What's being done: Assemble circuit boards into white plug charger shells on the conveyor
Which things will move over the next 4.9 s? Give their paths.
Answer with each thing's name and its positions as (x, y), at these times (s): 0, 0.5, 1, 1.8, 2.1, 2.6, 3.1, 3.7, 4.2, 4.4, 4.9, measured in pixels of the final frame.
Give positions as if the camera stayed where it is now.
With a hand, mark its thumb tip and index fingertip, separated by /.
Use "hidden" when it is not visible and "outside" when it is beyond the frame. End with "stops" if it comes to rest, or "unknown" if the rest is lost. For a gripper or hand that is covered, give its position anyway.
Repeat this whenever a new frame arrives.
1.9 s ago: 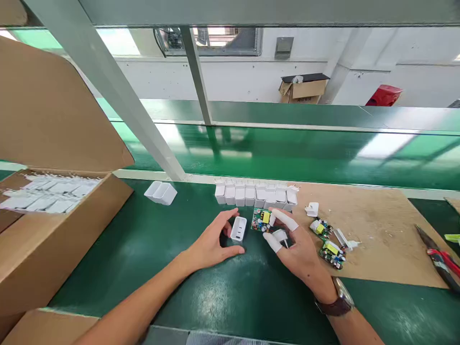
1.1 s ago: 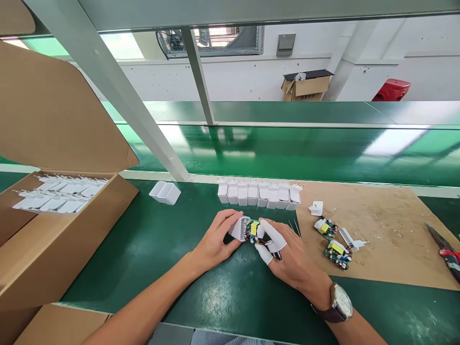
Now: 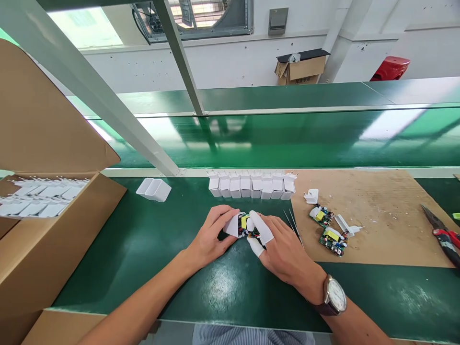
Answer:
white charger shell: (233, 225) (232, 225) (234, 227) (232, 227) (231, 228) (231, 232) (232, 230) (239, 236) (234, 233) (233, 233) (238, 233)
circuit board with white plug cap: (246, 225) (244, 224) (244, 226) (245, 227) (245, 229) (243, 231) (243, 229) (240, 235) (232, 229) stops
left hand: (236, 231)/(240, 211) (237, 232)/(239, 212) (239, 234)/(240, 213) (237, 232)/(240, 213) (237, 235)/(237, 213) (236, 238)/(238, 216) (239, 239)/(239, 214) (244, 250)/(245, 221) (232, 235)/(228, 203) (230, 239)/(214, 203) (239, 248)/(215, 204)
right hand: (259, 240)/(245, 223) (258, 240)/(243, 223) (257, 239)/(243, 225) (259, 241)/(247, 217) (257, 243)/(245, 221) (256, 243)/(243, 222) (256, 242)/(245, 218) (251, 245)/(243, 220) (248, 242)/(235, 231) (248, 239)/(233, 228) (254, 240)/(239, 233)

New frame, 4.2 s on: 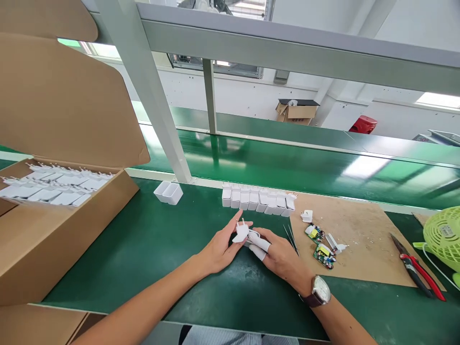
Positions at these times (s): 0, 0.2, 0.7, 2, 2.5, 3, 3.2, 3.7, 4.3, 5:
white charger shell: (246, 238) (247, 236) (250, 237) (252, 235) (251, 236) (251, 238) (248, 236) (251, 240) (250, 239) (254, 233)
circuit board with white plug cap: (244, 234) (244, 234) (246, 236) (248, 237) (246, 234) (247, 234) (252, 222) hidden hidden (254, 228)
left hand: (244, 238)/(244, 210) (243, 241)/(235, 207) (250, 251)/(237, 208) (248, 251)/(235, 208) (247, 241)/(239, 209) (245, 240)/(239, 208) (252, 252)/(241, 209) (255, 259)/(249, 224) (255, 259)/(249, 223) (251, 249)/(246, 229)
right hand: (257, 247)/(246, 236) (258, 244)/(247, 232) (261, 247)/(249, 239) (260, 249)/(250, 239) (257, 246)/(250, 235) (254, 246)/(247, 233) (257, 239)/(253, 227) (255, 236)/(243, 235) (254, 237)/(242, 236) (255, 243)/(258, 233)

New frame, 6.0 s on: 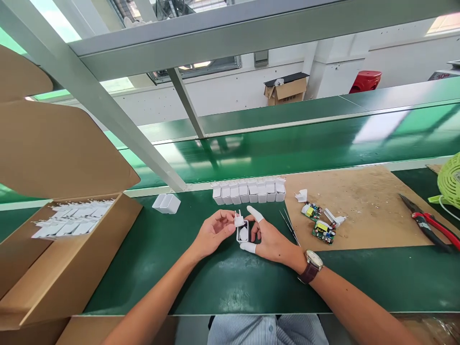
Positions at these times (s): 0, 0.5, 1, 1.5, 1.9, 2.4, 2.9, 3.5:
white charger shell: (243, 233) (245, 234) (244, 232) (245, 231) (234, 231) (203, 206) hidden hidden
left hand: (234, 226)/(233, 226) (239, 242)/(247, 232) (237, 238)/(248, 231) (242, 243)/(250, 236) (234, 243)/(236, 235) (206, 207)/(203, 199) (226, 206)/(224, 186) (222, 207)/(221, 187)
right hand: (244, 247)/(245, 210) (242, 248)/(246, 206) (244, 247)/(246, 206) (244, 246)/(246, 206) (248, 245)/(247, 212) (251, 248)/(243, 229) (251, 247)/(241, 226) (251, 245)/(240, 224)

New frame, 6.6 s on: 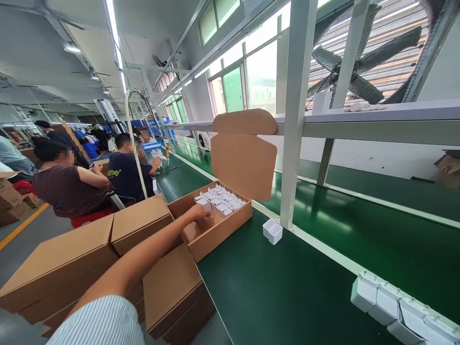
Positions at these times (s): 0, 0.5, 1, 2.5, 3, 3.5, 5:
bunch of assembled white chargers: (374, 299) (374, 299) (374, 299) (223, 212) (230, 205) hidden hidden
bunch of assembled white chargers: (420, 328) (420, 328) (420, 328) (420, 328) (420, 328) (420, 328) (324, 296)

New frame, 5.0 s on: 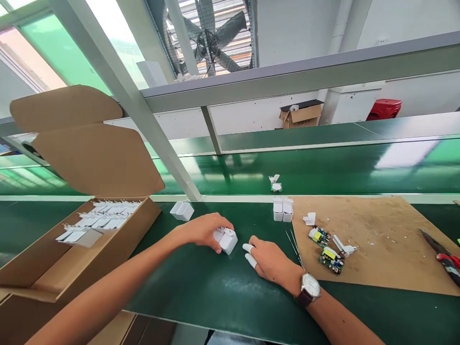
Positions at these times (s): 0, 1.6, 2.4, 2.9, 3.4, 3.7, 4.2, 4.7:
white charger shell: (188, 212) (188, 212) (188, 212) (188, 212) (188, 212) (188, 212) (188, 212) (198, 210)
circuit board with white plug cap: (276, 185) (276, 185) (276, 185) (276, 185) (226, 181) (241, 210) (245, 244) (249, 242)
bunch of assembled white chargers: (226, 240) (83, 247) (87, 244) (91, 241) stops
left hand: (220, 254)/(233, 230) (98, 253)/(69, 234) unknown

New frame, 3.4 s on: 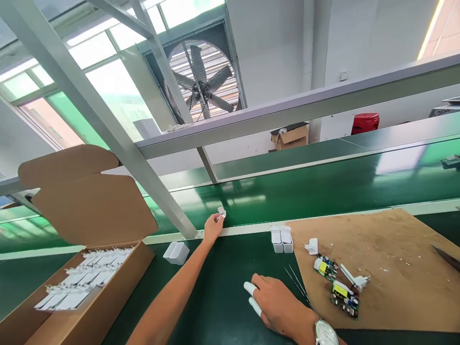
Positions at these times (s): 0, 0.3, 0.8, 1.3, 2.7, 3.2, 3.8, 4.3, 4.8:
white charger shell: (183, 254) (183, 254) (183, 254) (195, 250) (235, 274) stops
circuit board with white plug cap: (220, 216) (234, 250) (240, 292) (246, 287) (232, 272) stops
left hand: (227, 215)/(225, 215) (233, 237)/(236, 249) (204, 273)/(205, 258) (198, 254)/(199, 257) (238, 283)/(233, 252) (240, 286)/(233, 254) stops
right hand: (262, 306)/(257, 303) (256, 279)/(250, 252) (258, 296)/(247, 270) (264, 293)/(254, 271) (258, 286)/(243, 263) stops

